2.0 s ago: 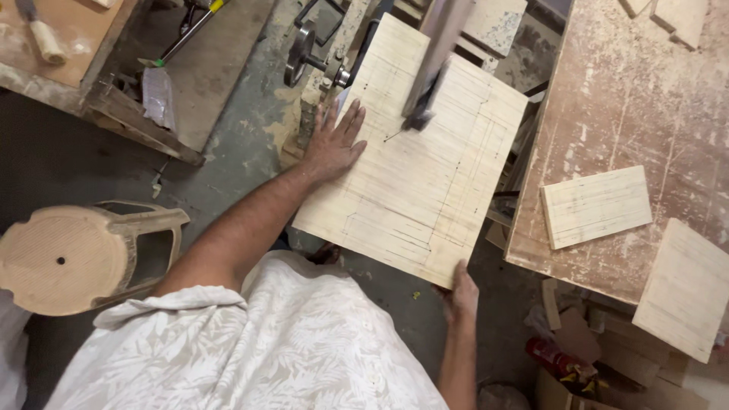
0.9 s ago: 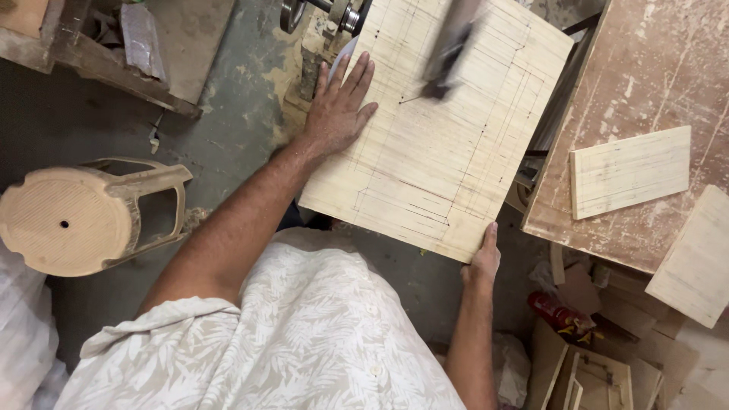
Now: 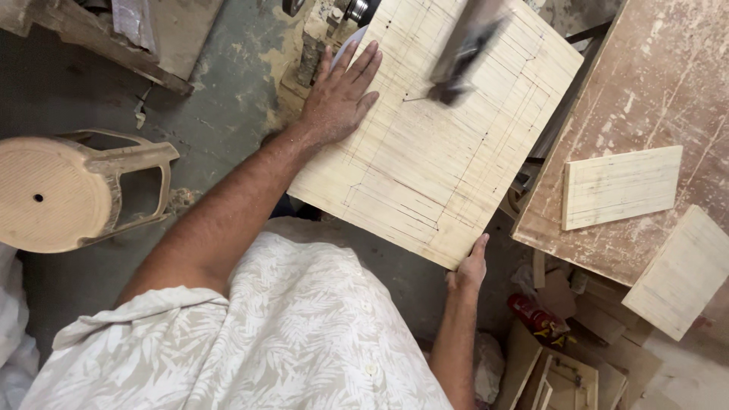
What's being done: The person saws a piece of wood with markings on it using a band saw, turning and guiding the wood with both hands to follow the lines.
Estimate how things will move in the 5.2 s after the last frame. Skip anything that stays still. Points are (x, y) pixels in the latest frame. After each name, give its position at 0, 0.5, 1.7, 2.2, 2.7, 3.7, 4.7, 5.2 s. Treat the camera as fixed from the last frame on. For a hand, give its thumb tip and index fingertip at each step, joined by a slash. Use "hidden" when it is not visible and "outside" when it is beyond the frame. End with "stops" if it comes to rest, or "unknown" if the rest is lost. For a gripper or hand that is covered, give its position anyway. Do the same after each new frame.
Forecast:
large pale wooden board with drawn markings: (435, 118) (437, 115) (441, 112) (444, 109) (445, 108) (447, 104) stops
left hand: (377, 96)/(377, 53) (377, 92)/(377, 49) (365, 109)/(360, 65) (366, 103)/(362, 61) (366, 101)/(361, 59) (368, 94)/(363, 51) (371, 88)/(367, 46) (364, 95)/(360, 54)
right hand: (487, 236)/(467, 228) (488, 232)/(468, 229) (491, 227)/(472, 222) (492, 226)/(473, 220) (492, 224)/(473, 220) (494, 221)/(477, 213) (495, 219)/(477, 214) (497, 216)/(478, 214)

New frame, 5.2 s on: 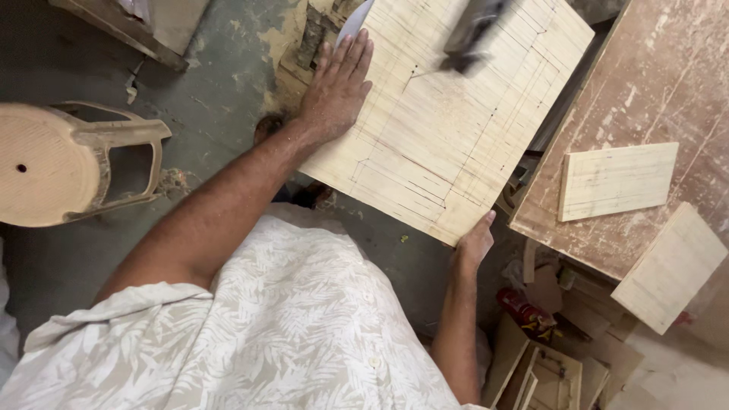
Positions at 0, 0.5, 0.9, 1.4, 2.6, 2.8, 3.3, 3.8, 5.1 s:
large pale wooden board with drawn markings: (447, 96) (449, 94) (455, 91) (456, 86) (458, 79) (457, 80) (456, 81) (457, 80) (467, 72)
left hand: (369, 84)/(366, 42) (372, 80)/(371, 38) (373, 76)/(373, 35) (375, 66)/(373, 33) (379, 59)/(377, 16) (379, 57)/(378, 15) (380, 56)/(379, 14) (380, 54)/(380, 12) (381, 48)/(382, 7)
right hand: (492, 213)/(472, 211) (501, 218)/(482, 208) (497, 208)/(482, 199) (498, 202)/(483, 191) (501, 198)/(487, 187) (500, 199)/(488, 188) (499, 199)/(486, 189) (499, 198)/(486, 187) (508, 195)/(498, 185)

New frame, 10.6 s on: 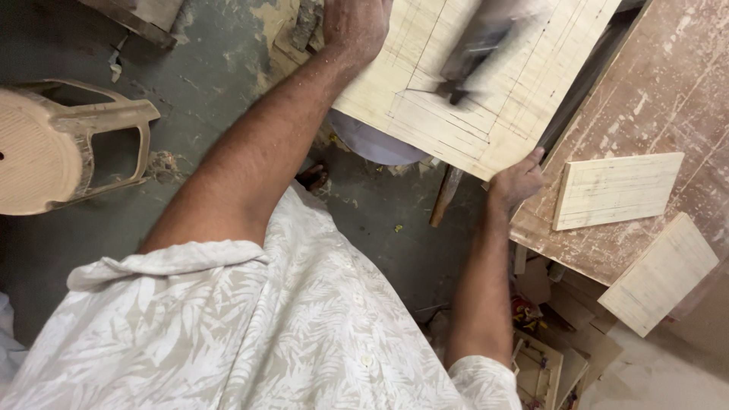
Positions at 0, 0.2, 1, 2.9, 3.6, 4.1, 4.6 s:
large pale wooden board with drawn markings: (483, 28) (477, 14) outside (487, 51) (496, 50) (504, 48) (502, 43)
right hand: (542, 149)/(512, 162) (555, 127)/(523, 138) (579, 16)/(553, 47) (496, 160)/(487, 175) (488, 157)/(480, 165) (488, 158)/(480, 164) (489, 152)/(481, 164)

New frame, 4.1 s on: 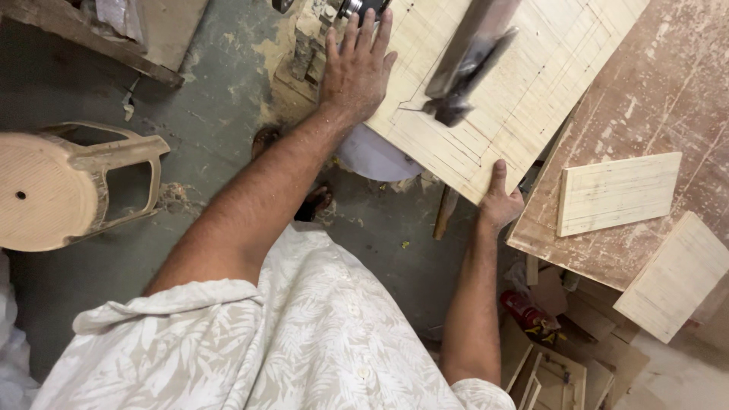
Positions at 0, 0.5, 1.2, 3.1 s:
large pale wooden board with drawn markings: (508, 56) (506, 51) (509, 48) (451, 160)
left hand: (392, 56)/(385, 12) (394, 50)/(385, 4) (398, 41)/outside (399, 39)/(405, 20)
right hand: (501, 163)/(493, 169) (502, 157)/(494, 169) (503, 154)/(495, 169) (343, 247)/(329, 258)

